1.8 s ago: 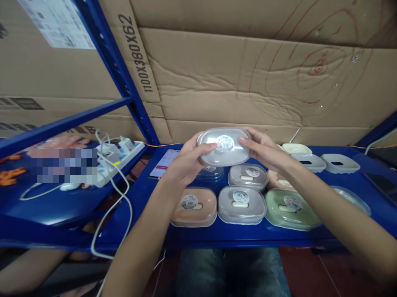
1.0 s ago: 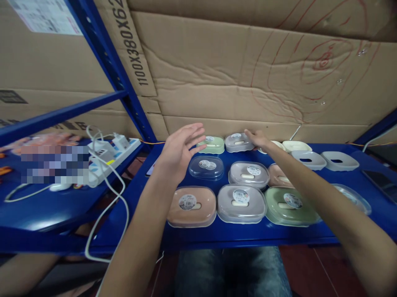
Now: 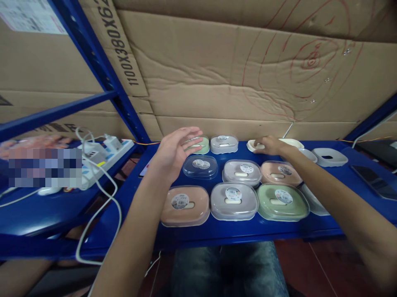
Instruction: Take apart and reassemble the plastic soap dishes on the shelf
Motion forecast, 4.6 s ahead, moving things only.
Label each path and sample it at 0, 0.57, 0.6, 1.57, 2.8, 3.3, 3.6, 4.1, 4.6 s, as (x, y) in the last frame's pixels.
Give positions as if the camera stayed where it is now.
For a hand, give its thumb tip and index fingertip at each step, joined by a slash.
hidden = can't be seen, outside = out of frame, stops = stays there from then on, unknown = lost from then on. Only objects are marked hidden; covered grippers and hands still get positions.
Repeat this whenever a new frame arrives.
cream soap dish base: (256, 146) (216, 139) (210, 141) (216, 146) (205, 148) hidden (183, 129) (181, 133) (185, 134)
grey slotted soap tray: (308, 156) (308, 156) (308, 156) (298, 158) (217, 145) (213, 135) (187, 125) (190, 129) (194, 133)
clear lid with sticker: (200, 166) (200, 166) (200, 166) (200, 166) (200, 166) (200, 166) (200, 166) (204, 165) (240, 132)
left hand: (193, 127)/(199, 130) (207, 133)/(213, 135) (207, 134)/(213, 135) (209, 137)/(214, 130) (215, 145)/(215, 142) (204, 136)/(203, 125) (182, 129)/(181, 115) (175, 123)/(183, 114) (179, 125)/(190, 120)
right hand: (254, 152)/(254, 147) (215, 154)/(213, 143) (211, 157)/(208, 147) (285, 160)/(291, 156) (226, 135)/(227, 121) (227, 122)/(230, 120) (206, 161)/(208, 151) (206, 173)/(205, 158) (239, 143)/(241, 127)

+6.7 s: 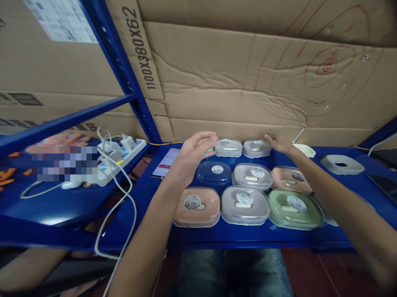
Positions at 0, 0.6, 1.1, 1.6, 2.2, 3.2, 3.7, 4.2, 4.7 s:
cream soap dish base: (305, 150) (298, 151) (304, 148) (297, 147) (298, 149) (311, 138) (321, 134) (324, 133) (269, 98)
grey slotted soap tray: (342, 164) (342, 164) (342, 164) (342, 164) (330, 155) (321, 159) (325, 158) (330, 158) (263, 148)
left hand: (218, 137)/(219, 137) (217, 135)/(217, 137) (221, 135)/(220, 139) (222, 137)/(221, 140) (224, 138)/(222, 141) (221, 137)/(222, 141) (222, 138)/(222, 142) (223, 137)/(223, 141) (244, 152)/(241, 144)

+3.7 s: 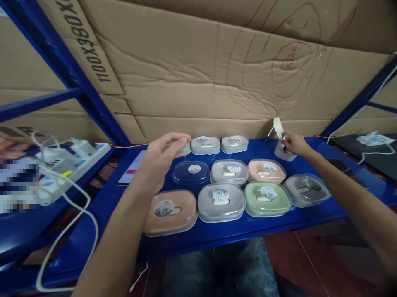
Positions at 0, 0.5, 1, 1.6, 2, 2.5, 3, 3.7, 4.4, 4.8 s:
cream soap dish base: (278, 128) (275, 128) (231, 92) (232, 81) (228, 146) (226, 155) (208, 159) (212, 151) (173, 136) (166, 135)
grey slotted soap tray: (285, 151) (286, 151) (222, 145) (197, 144) (192, 142) (199, 162) (202, 165) hidden (164, 136) (158, 136)
clear lid with sticker: (191, 172) (191, 172) (191, 172) (191, 172) (191, 172) (191, 172) (191, 172) (191, 172) (186, 173) (200, 150)
left hand: (190, 136)/(192, 141) (190, 136)/(192, 140) (209, 151)/(211, 142) (204, 154)/(201, 142) (190, 135)/(191, 135) (204, 149)/(205, 147) (210, 155)/(196, 138) (207, 152)/(205, 146) (153, 126)/(165, 123) (139, 122)/(154, 120)
right hand: (281, 141)/(281, 140) (282, 139)/(284, 136) (227, 125)/(229, 123) (228, 122)/(227, 120) (248, 151)/(234, 152) (245, 161)/(227, 161) (231, 152)/(225, 136) (222, 151)/(226, 143) (190, 186)/(184, 164) (204, 168)/(195, 130)

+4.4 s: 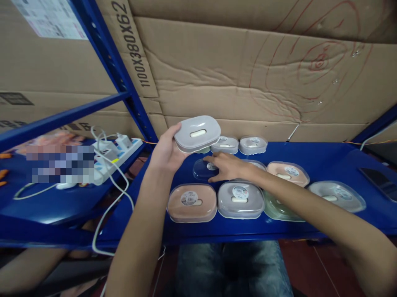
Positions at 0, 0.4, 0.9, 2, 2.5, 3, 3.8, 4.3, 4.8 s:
cream soap dish base: (198, 134) (192, 133) (212, 148) hidden hidden hidden hidden hidden hidden
grey slotted soap tray: (197, 133) (191, 133) (214, 148) (191, 145) (214, 166) (216, 156) stops
clear lid with sticker: (207, 169) (229, 146) (216, 146) (193, 142) (215, 163) (217, 153) stops
peach soap dish with clear lid: (192, 203) (192, 203) (192, 203) (192, 203) (192, 203) (202, 202) (210, 179) stops
grey soap tray with cream base: (241, 200) (241, 200) (241, 200) (241, 200) (241, 200) (241, 200) (255, 182) (265, 180) (266, 179)
clear lid with sticker: (241, 196) (241, 196) (241, 196) (241, 196) (241, 196) (241, 196) (255, 178) (264, 176) (265, 174)
green soap dish with clear lid: (284, 207) (284, 207) (284, 207) (284, 207) (284, 207) (288, 198) (282, 172) (280, 163) (273, 157)
grey soap dish with clear lid: (254, 167) (254, 167) (254, 167) (254, 167) (254, 167) (254, 167) (247, 159) (242, 157) (242, 157)
peach soap dish with clear lid: (288, 173) (288, 173) (288, 173) (288, 173) (288, 173) (288, 173) (288, 154) (283, 146) (279, 143)
grey soap dish with clear lid: (337, 196) (337, 196) (337, 196) (337, 196) (337, 196) (350, 195) (328, 167) (323, 160) (318, 159)
left hand: (183, 125)/(193, 122) (173, 121)/(185, 119) (209, 131)/(217, 134) (196, 137)/(187, 134) (211, 158)/(205, 158) (219, 224)/(218, 184) (232, 187)/(224, 164) (258, 192)/(251, 162) (259, 191)/(254, 161)
right hand: (209, 182)/(204, 161) (228, 165)/(221, 129) (220, 168)/(208, 135) (252, 167)/(246, 138) (296, 215)/(291, 190) (298, 204)/(300, 182) (288, 166)/(291, 155) (289, 156)/(289, 147) (282, 151)/(283, 146)

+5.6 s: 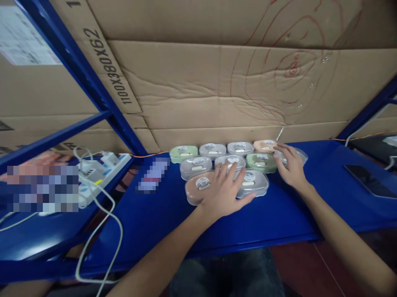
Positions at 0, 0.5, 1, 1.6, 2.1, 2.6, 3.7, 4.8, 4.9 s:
peach soap dish with clear lid: (198, 187) (206, 188) (210, 189) (202, 191) (205, 198) stops
grey soap tray with cream base: (252, 183) (244, 185) (242, 185) (238, 186) stops
clear lid with sticker: (251, 179) (244, 181) (242, 180) stops
left hand: (255, 195)/(244, 169) (217, 191)/(212, 170) (220, 187)/(218, 174) (218, 180)/(214, 170) (206, 166)/(206, 172) (193, 158)/(191, 177) (205, 166)/(200, 176) (221, 195)/(220, 173) (220, 195)/(220, 174)
right hand: (276, 157)/(271, 149) (248, 192)/(243, 173) (240, 194)/(236, 175) (237, 196)/(232, 174) (237, 195)/(233, 178) (237, 195)/(234, 176) (237, 194)/(237, 172) stops

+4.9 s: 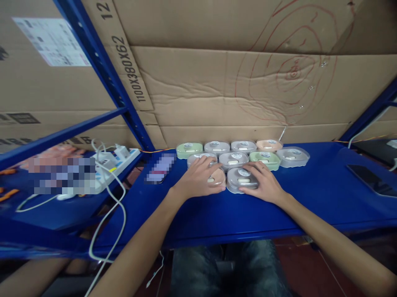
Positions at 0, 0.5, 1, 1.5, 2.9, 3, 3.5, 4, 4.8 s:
grey soap tray with cream base: (243, 181) (242, 180) (242, 180) (243, 179) (243, 183) (243, 183) (241, 183) (237, 168) (221, 154)
clear lid with sticker: (243, 176) (243, 176) (243, 176) (244, 175) (245, 180) (245, 180) (260, 168) (271, 167) (242, 182)
left hand: (223, 187)/(223, 168) (222, 186)/(223, 170) (226, 187)/(224, 169) (230, 185)/(226, 161) (241, 205)/(240, 158) (241, 205)/(237, 156) (239, 201)/(239, 159) (234, 189)/(225, 163) (217, 163)/(208, 154)
right hand: (239, 188)/(240, 167) (239, 191)/(239, 168) (239, 191)/(239, 168) (240, 190)/(242, 166) (242, 200)/(245, 169) (242, 200)/(245, 169) (255, 184)/(261, 155) (267, 179)/(270, 158) (246, 194)/(239, 175)

